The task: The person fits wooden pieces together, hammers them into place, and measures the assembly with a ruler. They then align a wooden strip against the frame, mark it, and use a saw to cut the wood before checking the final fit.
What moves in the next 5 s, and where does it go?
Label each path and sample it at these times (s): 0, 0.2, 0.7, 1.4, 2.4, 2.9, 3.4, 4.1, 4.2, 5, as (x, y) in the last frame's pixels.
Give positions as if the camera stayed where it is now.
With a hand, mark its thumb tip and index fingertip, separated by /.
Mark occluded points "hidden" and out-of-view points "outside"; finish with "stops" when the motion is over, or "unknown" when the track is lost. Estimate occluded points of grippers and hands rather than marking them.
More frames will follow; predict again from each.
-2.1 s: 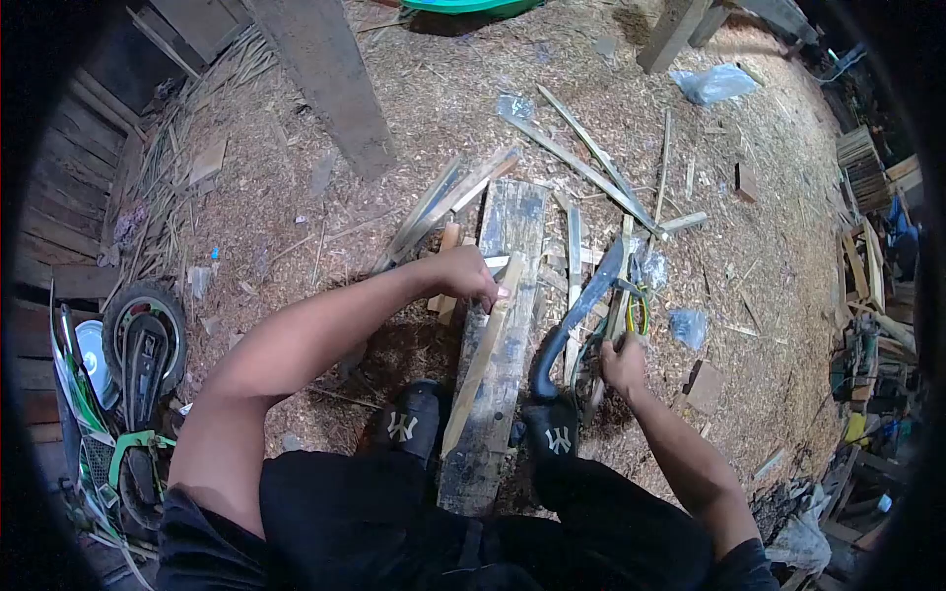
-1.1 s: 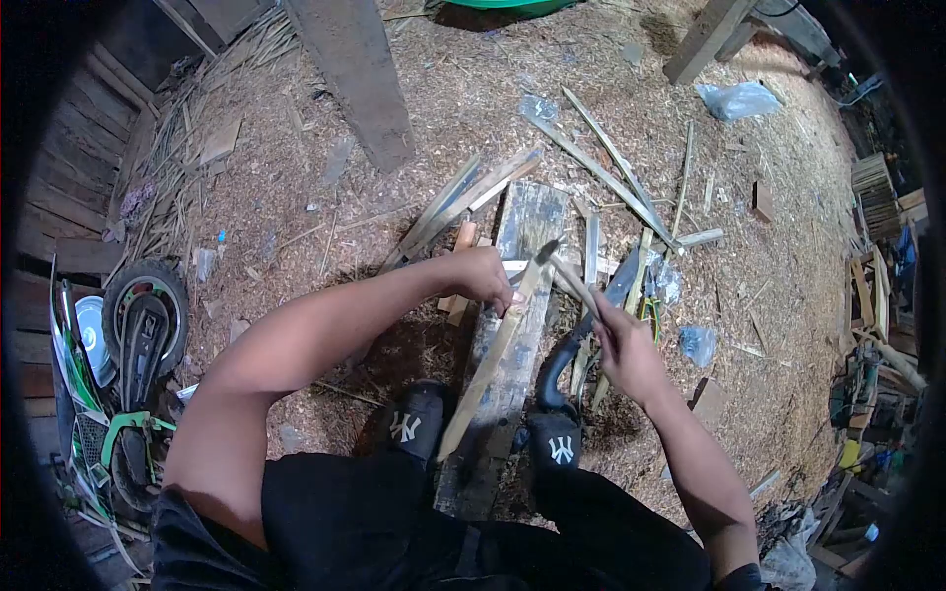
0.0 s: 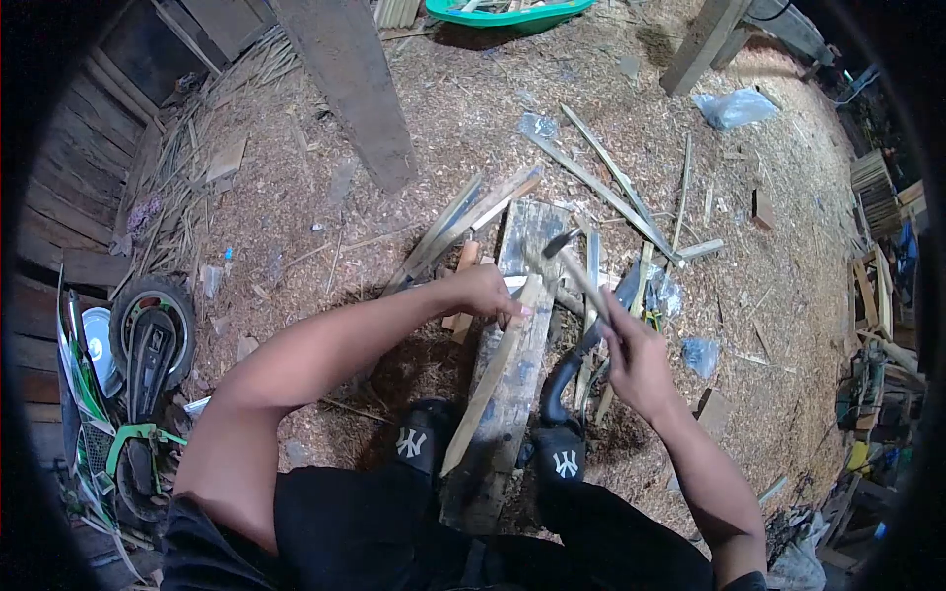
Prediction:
hammer with wooden handle: (587, 285) (578, 310) (585, 296) (598, 279) (580, 303) (624, 320) stops
white board with attached pointed stick: (513, 282) (514, 287) (514, 286) (514, 283) (506, 303) (502, 298) (498, 300) (483, 310) stops
left hand: (533, 312)/(502, 320) (530, 324)/(496, 322) (530, 319)/(498, 321) (529, 318)/(495, 317) (528, 290)/(517, 286) (529, 268)/(530, 257) (532, 262)/(524, 255) (545, 259)/(525, 257) (549, 262)/(530, 257) (558, 258)/(546, 266)
right hand: (607, 339)/(603, 297) (604, 350)/(595, 315) (608, 339)/(604, 299) (620, 335)/(615, 295) (573, 316)/(581, 290) (530, 305)/(524, 304) (528, 305)/(518, 308) (519, 310)/(517, 311) stops

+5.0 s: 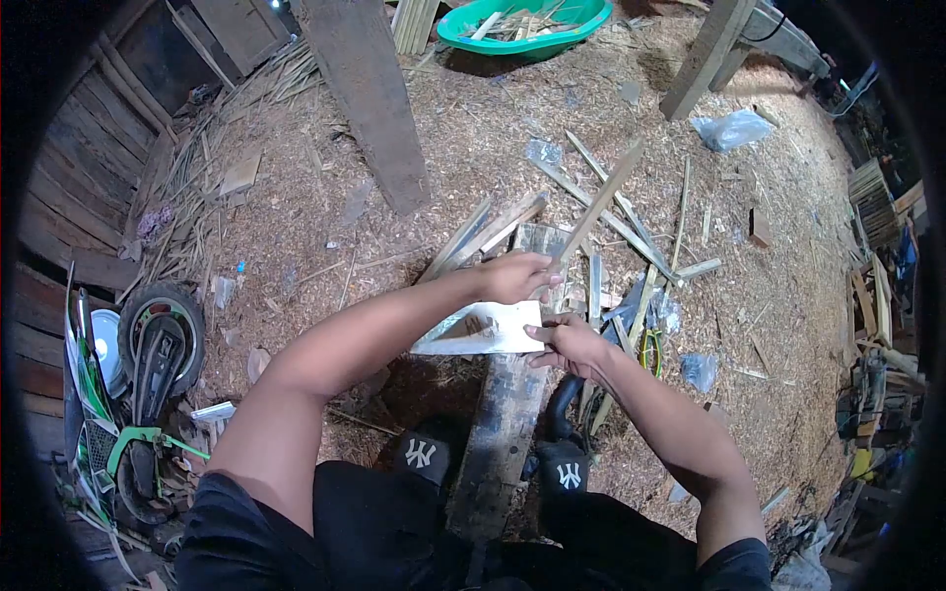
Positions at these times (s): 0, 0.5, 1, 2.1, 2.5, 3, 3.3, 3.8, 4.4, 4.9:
white board with attached pointed stick: (492, 328) (505, 314) (523, 298) (533, 247) (518, 243) (502, 264) (499, 259) (525, 252) (526, 238) (507, 272)
left hand: (563, 278)/(552, 285) (537, 301)/(537, 294) (488, 275)/(486, 283) (481, 205)/(477, 221) (458, 195)/(457, 211) (438, 218)/(444, 235) (424, 215)/(436, 230) (453, 203)/(464, 218) (473, 197)/(479, 210) (473, 257)/(474, 245)
right hand: (529, 327)/(523, 330) (550, 315)/(541, 319) (574, 305)/(562, 311) (637, 192)/(629, 206) (626, 185)/(617, 193) (600, 216)/(590, 234) (589, 225)/(589, 245) (611, 231)/(613, 245) (576, 251)/(594, 232) (570, 270)/(561, 263)

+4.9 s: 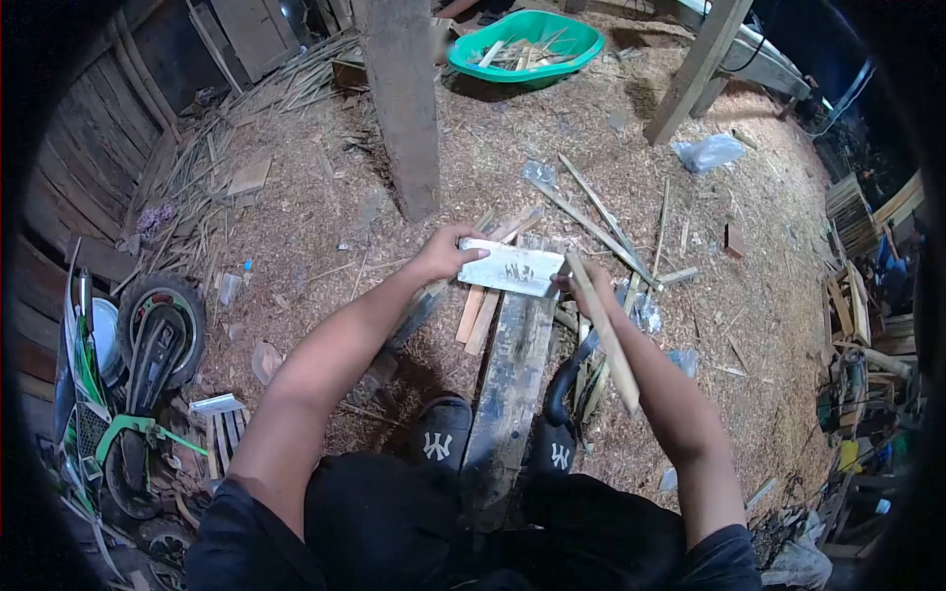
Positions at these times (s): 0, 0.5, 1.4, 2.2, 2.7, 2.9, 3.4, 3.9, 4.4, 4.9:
hammer with wooden handle: hidden hidden (614, 340) (601, 302) (623, 273) (596, 301) (599, 308) (621, 290) (626, 289) (619, 305)
white board with attached pointed stick: (513, 269) (507, 289) (523, 291) (523, 293) (526, 292) (525, 292) (526, 291) (529, 290) (524, 291) (525, 302)
left hand: (485, 254)/(485, 245) (483, 286)/(475, 275) (501, 293)/(529, 285) (489, 297)/(531, 287) (489, 299)/(532, 289) (486, 297)/(531, 287) (490, 295)/(531, 287) (491, 296)/(531, 290) (495, 296)/(533, 284) (527, 292)/(537, 282)
right hand: (566, 268)/(558, 263) (541, 299)/(542, 295) (622, 349)/(628, 344) (620, 327)/(618, 309) (629, 305)/(627, 278) (615, 329)/(610, 308) (616, 321)/(608, 298) (627, 313)/(628, 289) (627, 313)/(632, 299) (612, 287)/(612, 269)

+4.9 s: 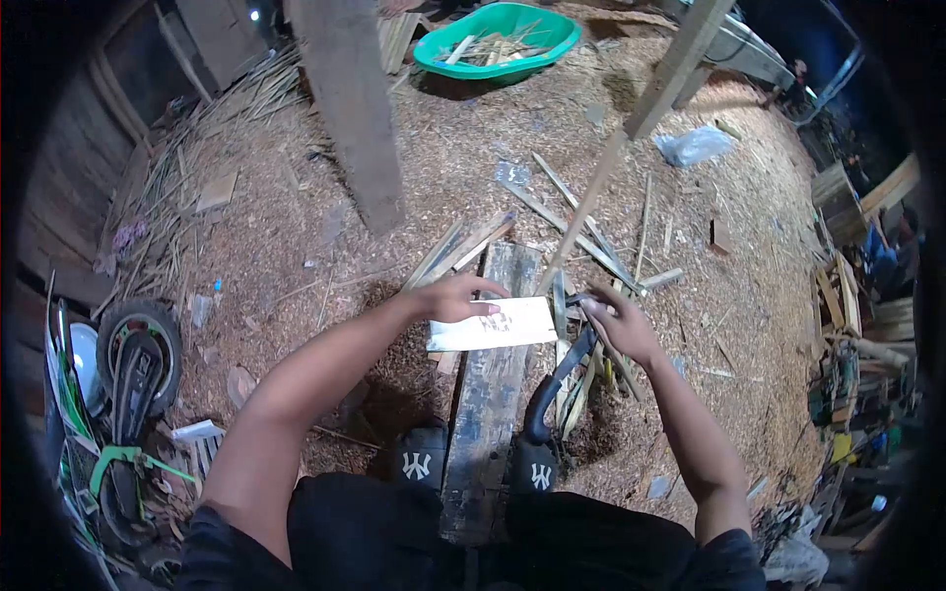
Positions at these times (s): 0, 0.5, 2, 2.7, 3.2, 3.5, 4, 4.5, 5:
white board with attached pointed stick: (495, 324) (498, 329) (491, 316) (506, 306) (499, 312) (497, 319) (497, 318) (500, 308) (500, 309)
left hand: (497, 313)/(508, 300) (505, 315)/(489, 328) (498, 301)/(481, 317) (455, 292)/(463, 284) (450, 296)/(457, 299) (451, 300)/(456, 301) (451, 300)/(457, 300) (453, 289)/(455, 296) (439, 286)/(444, 291)
right hand: (589, 305)/(590, 283) (559, 272)/(561, 286) (546, 306)/(538, 304) (559, 306)/(562, 296) (543, 311)/(543, 307) (543, 319)/(544, 317) (546, 310)/(542, 311) (550, 307)/(547, 309) (562, 291)/(555, 298)

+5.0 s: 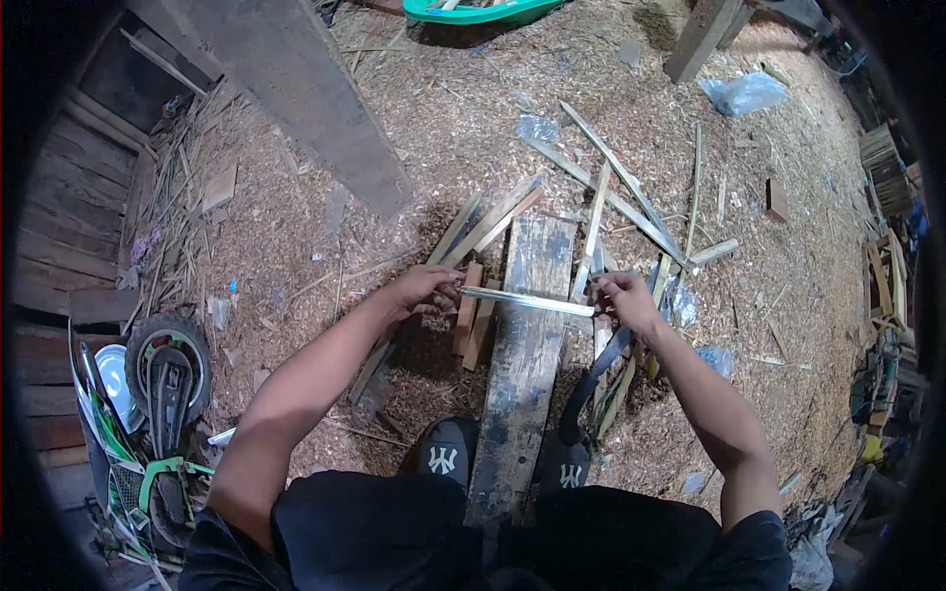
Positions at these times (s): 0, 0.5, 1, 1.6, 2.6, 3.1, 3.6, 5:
white board with attached pointed stick: (528, 301) (532, 297) (534, 296) (531, 297) (506, 337) (488, 338) (485, 332) (496, 326)
long pointed wooden strip: (435, 259) (407, 300) (405, 300) (414, 271) (432, 176) (509, 215) (521, 242) (535, 259)
left hand: (455, 278)/(463, 281) (406, 301)/(402, 286) (414, 311)/(408, 289) (425, 267)/(419, 261) (439, 180)/(436, 167) (517, 230)/(518, 206) (522, 248)/(529, 231) (542, 264)/(547, 250)
right hand: (601, 279)/(593, 286) (615, 295)/(607, 301) (616, 297)/(611, 303) (591, 269)/(590, 282) (570, 305)/(568, 288) (559, 290)/(554, 269) (561, 285)/(553, 261) (567, 269)/(557, 256)

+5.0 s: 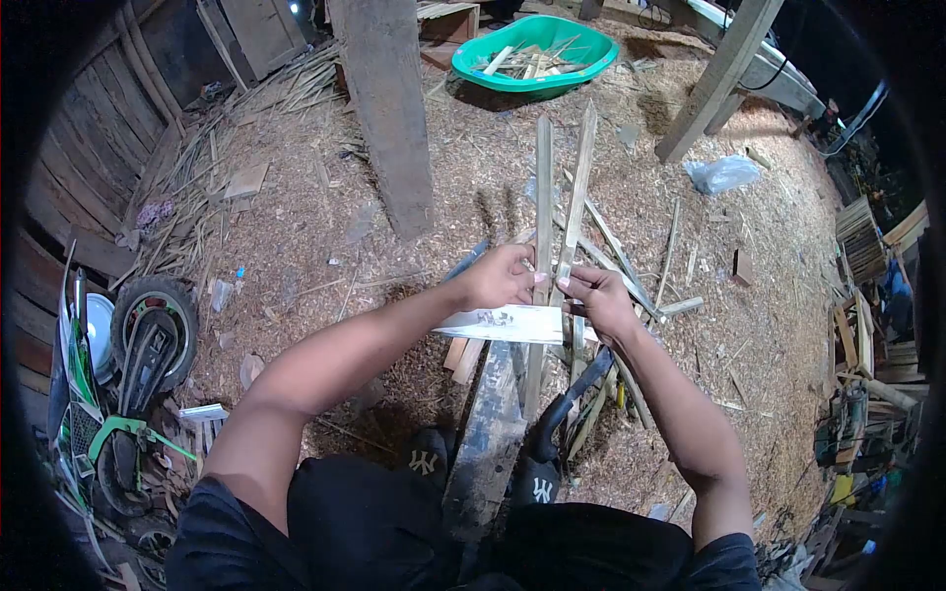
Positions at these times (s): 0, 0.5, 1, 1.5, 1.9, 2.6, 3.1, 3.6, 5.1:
white board with attached pointed stick: (501, 324) (498, 327) (497, 327) (494, 341) (493, 339) (496, 343) (497, 342) (503, 348) (507, 342)
left hand: (544, 276)/(547, 269) (546, 276)/(545, 273) (546, 278)/(546, 265) (544, 267)/(543, 245) (545, 265)/(544, 247) (543, 265)/(544, 241) (548, 267)/(550, 239) (551, 270)/(550, 251) (551, 265)/(553, 241)
right hand: (562, 282)/(555, 274) (560, 284)/(552, 273) (560, 285)/(552, 273) (557, 296)/(551, 285) (558, 296)/(551, 286) (557, 298)/(550, 289) (561, 299)/(555, 284) (563, 301)/(556, 286) (567, 292)/(562, 279)

